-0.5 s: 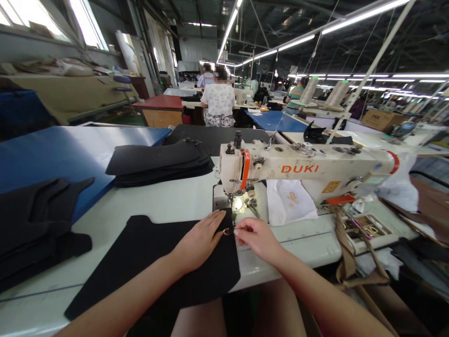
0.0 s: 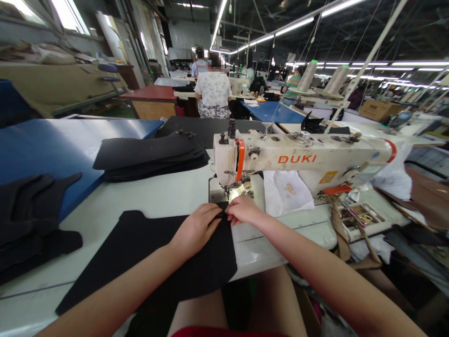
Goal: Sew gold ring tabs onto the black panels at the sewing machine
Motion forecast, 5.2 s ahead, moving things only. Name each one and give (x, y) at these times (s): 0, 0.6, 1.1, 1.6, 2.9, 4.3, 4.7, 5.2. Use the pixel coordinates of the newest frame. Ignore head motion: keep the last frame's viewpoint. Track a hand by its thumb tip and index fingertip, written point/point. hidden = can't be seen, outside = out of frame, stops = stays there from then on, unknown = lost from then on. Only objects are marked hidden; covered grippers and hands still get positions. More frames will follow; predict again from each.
black fabric panel: (151, 255) (155, 253) (155, 250) (157, 245) (158, 244) (162, 241) (170, 225) (171, 221)
left hand: (220, 218)/(224, 213) (222, 213)/(224, 219) (223, 213)/(224, 219) (224, 215)/(222, 222) (226, 216)/(227, 219) (223, 215)/(229, 210) (225, 204)/(230, 201) (226, 202)/(230, 199)
right hand: (227, 214)/(225, 216) (226, 213)/(226, 217) (230, 255)/(226, 240) (230, 247)/(223, 240) (230, 234)/(226, 229) (230, 219)/(228, 221) (231, 209)/(229, 210) (232, 208)/(230, 208)

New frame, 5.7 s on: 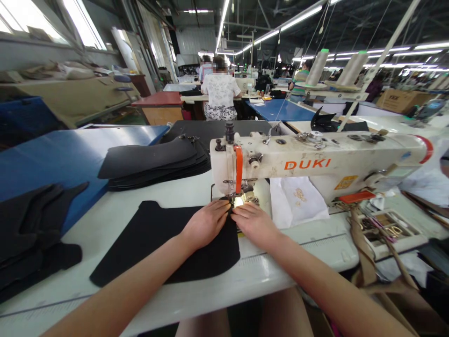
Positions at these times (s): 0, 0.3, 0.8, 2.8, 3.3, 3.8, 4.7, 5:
black fabric panel: (168, 239) (169, 239) (168, 235) (65, 158) (141, 157) stops
black fabric panel: (27, 220) (27, 220) (27, 220) (27, 220) (27, 220) outside (124, 292) (146, 271)
left hand: (227, 213)/(232, 207) (227, 213)/(232, 208) (228, 211)/(232, 205) (65, 167)/(84, 155) (172, 168)/(158, 155) outside (213, 230)/(212, 239) (209, 251)/(215, 227)
right hand: (235, 220)/(232, 220) (235, 222)/(231, 223) (234, 220)/(231, 221) (229, 249)/(218, 246) (233, 247)/(223, 244) unknown

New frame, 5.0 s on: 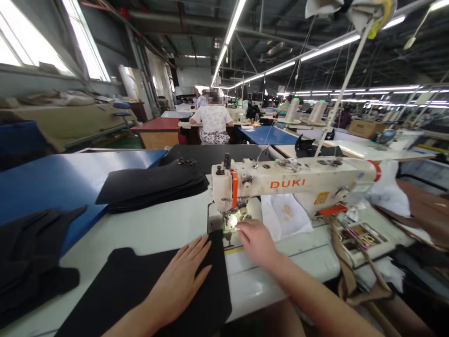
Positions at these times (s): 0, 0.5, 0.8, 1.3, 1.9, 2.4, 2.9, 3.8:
small black strip: hidden hidden hidden (233, 242) (233, 255) (235, 258) (235, 253) (233, 266)
small gold ring: hidden hidden hidden hidden hidden (272, 225) (248, 249) (241, 265)
left hand: (208, 268)/(213, 244) (215, 262)/(220, 240) (215, 263)/(221, 239) (233, 247)/(233, 238) (234, 254)/(229, 252) (234, 258)/(230, 260) (230, 258)/(231, 256) (229, 265)/(230, 267)
right hand: (240, 231)/(235, 231) (236, 210)/(239, 207) unknown

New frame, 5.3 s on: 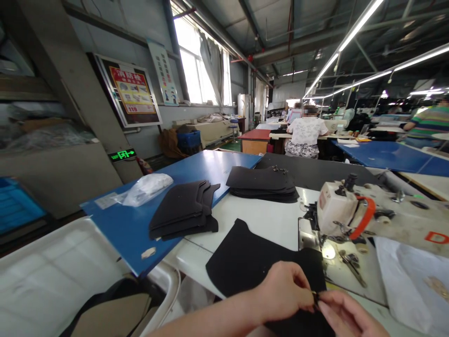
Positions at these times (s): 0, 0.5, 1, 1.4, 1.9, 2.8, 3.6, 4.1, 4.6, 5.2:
black fabric panel: (260, 267) (260, 267) (260, 267) (260, 267) (260, 267) (260, 267) (262, 259) stops
small black strip: (316, 299) (319, 298) (322, 296) (326, 287) (329, 285) (327, 274) (321, 254) (322, 254) hidden hidden
small gold ring: (314, 295) (315, 293) (320, 294) (323, 288) (325, 285) (320, 270) hidden hidden hidden hidden
left hand: (310, 303)/(310, 297) (323, 302)/(309, 288) (328, 298)/(314, 289) (325, 290)/(321, 288) (323, 288)/(323, 289) (314, 262)/(317, 250) (322, 256)/(321, 263) (320, 255)/(320, 262) (320, 255)/(320, 263) (324, 260)/(319, 266)

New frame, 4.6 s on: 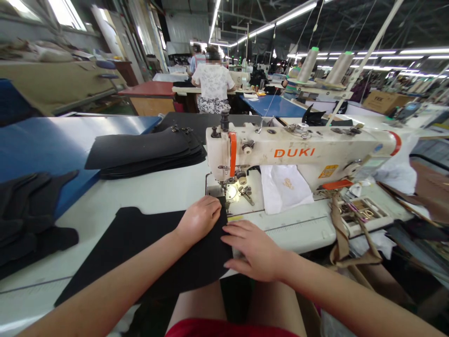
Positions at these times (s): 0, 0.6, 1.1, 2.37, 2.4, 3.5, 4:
black fabric panel: (147, 250) (148, 246) (149, 246) (148, 245) (148, 246) (157, 231) (158, 224)
left hand: (219, 208)/(221, 213) (222, 210)/(220, 216) (223, 210)/(222, 215) (223, 211)/(224, 214) (223, 211)/(224, 214) (221, 203)/(226, 200) (221, 198)/(226, 195)
right hand: (225, 261)/(221, 240) (226, 231)/(220, 228) (226, 232)/(219, 228) (227, 228)/(222, 225) (226, 227)/(222, 224) (226, 209)/(226, 209) (227, 203)/(226, 205)

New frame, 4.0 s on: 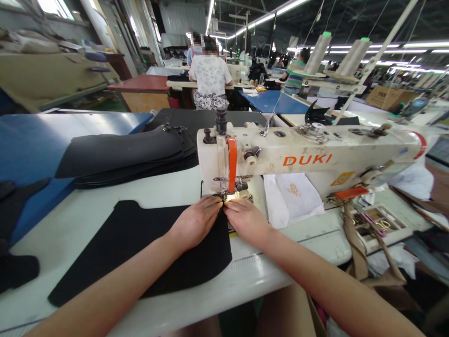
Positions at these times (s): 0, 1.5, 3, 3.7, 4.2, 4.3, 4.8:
black fabric panel: (123, 153) (123, 153) (123, 153) (105, 141) (118, 150) stops
black fabric panel: (144, 245) (144, 242) (111, 296) outside hidden hidden hidden
black fabric panel: (8, 206) (8, 206) (8, 206) (8, 206) (8, 206) outside hidden
left hand: (219, 210)/(225, 206) (220, 211)/(225, 206) (191, 264)/(196, 232) (122, 141)/(124, 133) (30, 218)/outside outside outside
right hand: (226, 215)/(225, 216) (225, 219)/(222, 219) (217, 254)/(208, 250) (227, 247)/(215, 243) stops

